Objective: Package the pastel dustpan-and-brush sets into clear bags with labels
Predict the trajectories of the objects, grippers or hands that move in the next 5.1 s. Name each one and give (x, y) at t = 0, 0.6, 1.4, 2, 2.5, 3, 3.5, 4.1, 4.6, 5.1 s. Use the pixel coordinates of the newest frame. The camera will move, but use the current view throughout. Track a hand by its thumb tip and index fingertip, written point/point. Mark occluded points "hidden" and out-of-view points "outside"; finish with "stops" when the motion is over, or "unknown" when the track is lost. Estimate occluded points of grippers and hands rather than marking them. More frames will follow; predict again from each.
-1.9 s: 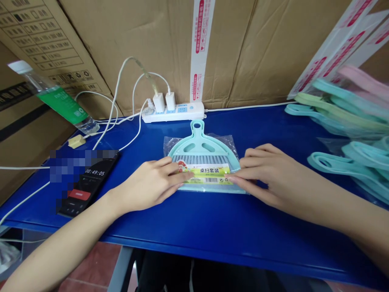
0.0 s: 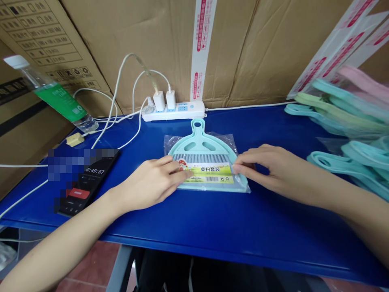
left hand: (179, 181)/(191, 174) (179, 180)/(191, 176) (180, 181)/(196, 174) (179, 181)/(195, 173) (188, 188)/(197, 175) (184, 183)/(189, 175) (171, 177)/(171, 177) (168, 174)/(164, 182) (167, 171)/(159, 181) (164, 152)/(162, 156)
right hand: (231, 165)/(240, 177) (220, 179)/(209, 178) (219, 183)/(205, 177) (219, 182)/(203, 176) (220, 180)/(206, 178) (224, 178)/(215, 181) (228, 177)/(223, 185) (233, 179)/(246, 196) (231, 179)/(247, 193) (235, 171)/(239, 185)

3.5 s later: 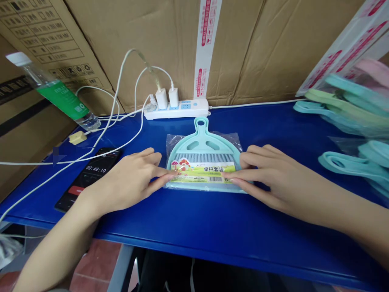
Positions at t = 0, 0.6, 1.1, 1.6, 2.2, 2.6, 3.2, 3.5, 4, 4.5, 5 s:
bagged mint dustpan-and-brush set with label: (204, 158) (205, 158) (205, 159) (205, 158) (204, 158) (204, 158) (203, 158) (204, 160) (207, 168) (210, 171) (209, 172)
left hand: (174, 177)/(174, 176) (171, 173)/(167, 181) (170, 170)/(162, 181) (167, 151)/(165, 155) (179, 169)/(177, 164) (175, 168)/(178, 163) (170, 163)/(173, 163) (169, 168)/(178, 170) (172, 182)/(179, 192) (192, 192)/(199, 191) (190, 194)/(207, 190)
right hand: (234, 178)/(228, 186) (240, 180)/(253, 197) (238, 180)/(254, 194) (242, 172)/(246, 186) (240, 171)/(236, 177) (232, 183)/(211, 176) (230, 184)/(211, 179) (231, 188)/(212, 180) (227, 212)/(212, 195) (226, 207)/(216, 201) (220, 205)/(214, 198)

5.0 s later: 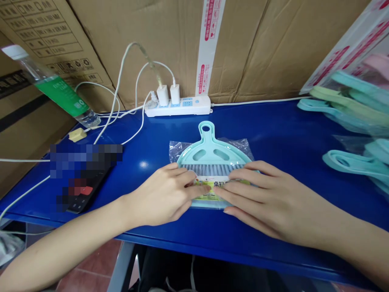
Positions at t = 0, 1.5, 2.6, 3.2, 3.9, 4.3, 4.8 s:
left hand: (192, 192)/(209, 188) (189, 197)/(193, 190) (193, 209)/(204, 184) (189, 206)/(203, 184) (187, 205)/(200, 184) (188, 205)/(202, 184) (191, 206)/(205, 184)
right hand: (222, 204)/(216, 196) (218, 203)/(211, 193) (215, 217)/(201, 186) (215, 214)/(210, 186) (217, 212)/(210, 185) (217, 215)/(217, 188) (218, 213)/(211, 189)

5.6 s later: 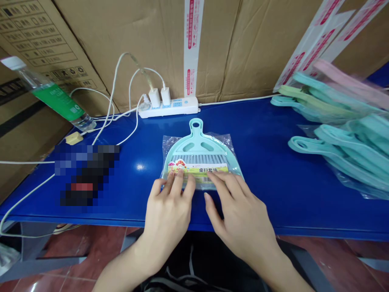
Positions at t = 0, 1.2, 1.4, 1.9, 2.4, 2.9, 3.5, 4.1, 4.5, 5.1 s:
left hand: (181, 188)/(190, 176) (182, 200)/(183, 211) (186, 203)/(184, 215) (186, 202)/(185, 217) (187, 203)/(187, 216) (182, 200)/(179, 215) (178, 199)/(187, 202) (180, 199)/(189, 204) (182, 199)/(189, 202) (186, 202)/(184, 213)
right hand: (207, 192)/(206, 174) (233, 190)/(221, 194) (210, 198)/(197, 182) (198, 205)/(191, 178) (196, 205)/(191, 176) (205, 204)/(212, 212) (219, 187)/(213, 178) (217, 186)/(215, 173) (217, 185)/(221, 165) (218, 185)/(218, 175)

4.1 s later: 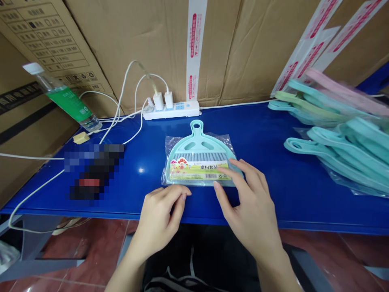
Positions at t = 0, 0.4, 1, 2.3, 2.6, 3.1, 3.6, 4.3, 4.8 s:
bagged mint dustpan-and-brush set with label: (199, 157) (199, 156) (200, 157) (196, 154) (187, 144) (169, 132) stops
left hand: (183, 193)/(191, 198) (184, 193)/(191, 197) (188, 195)/(186, 206) (184, 196)/(199, 181) (195, 183)/(199, 167) (188, 156)/(186, 140) (217, 203)/(200, 202) (212, 178)/(200, 179) (183, 159)/(182, 156)
right hand: (217, 181)/(216, 170) (217, 180)/(221, 162) (218, 180)/(218, 171) (224, 153)/(201, 148) (207, 138)/(185, 133) (207, 144)/(210, 150) (207, 160)/(221, 170) (187, 152)/(176, 146) (189, 139)/(176, 142)

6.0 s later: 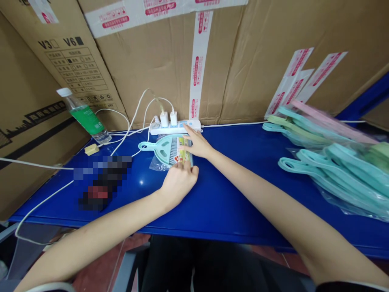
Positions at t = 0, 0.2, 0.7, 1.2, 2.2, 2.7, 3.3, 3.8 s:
stack of bagged mint and green dustpans: (350, 175) (350, 175) (350, 175) (350, 175) (350, 175) (350, 175) (316, 176) (236, 166)
left hand: (184, 168)/(187, 173) (184, 169)/(186, 174) (183, 179)/(186, 183) (199, 172)/(188, 155) (176, 177)/(182, 175) (199, 203)/(209, 200) (196, 194)/(202, 192) (159, 174)/(161, 162)
right hand: (178, 148)/(176, 122) (178, 147)/(175, 121) (175, 141)/(172, 131) (174, 140)/(173, 134) (195, 151)/(185, 140) outside (367, 171)/(335, 155) (262, 161)/(247, 150)

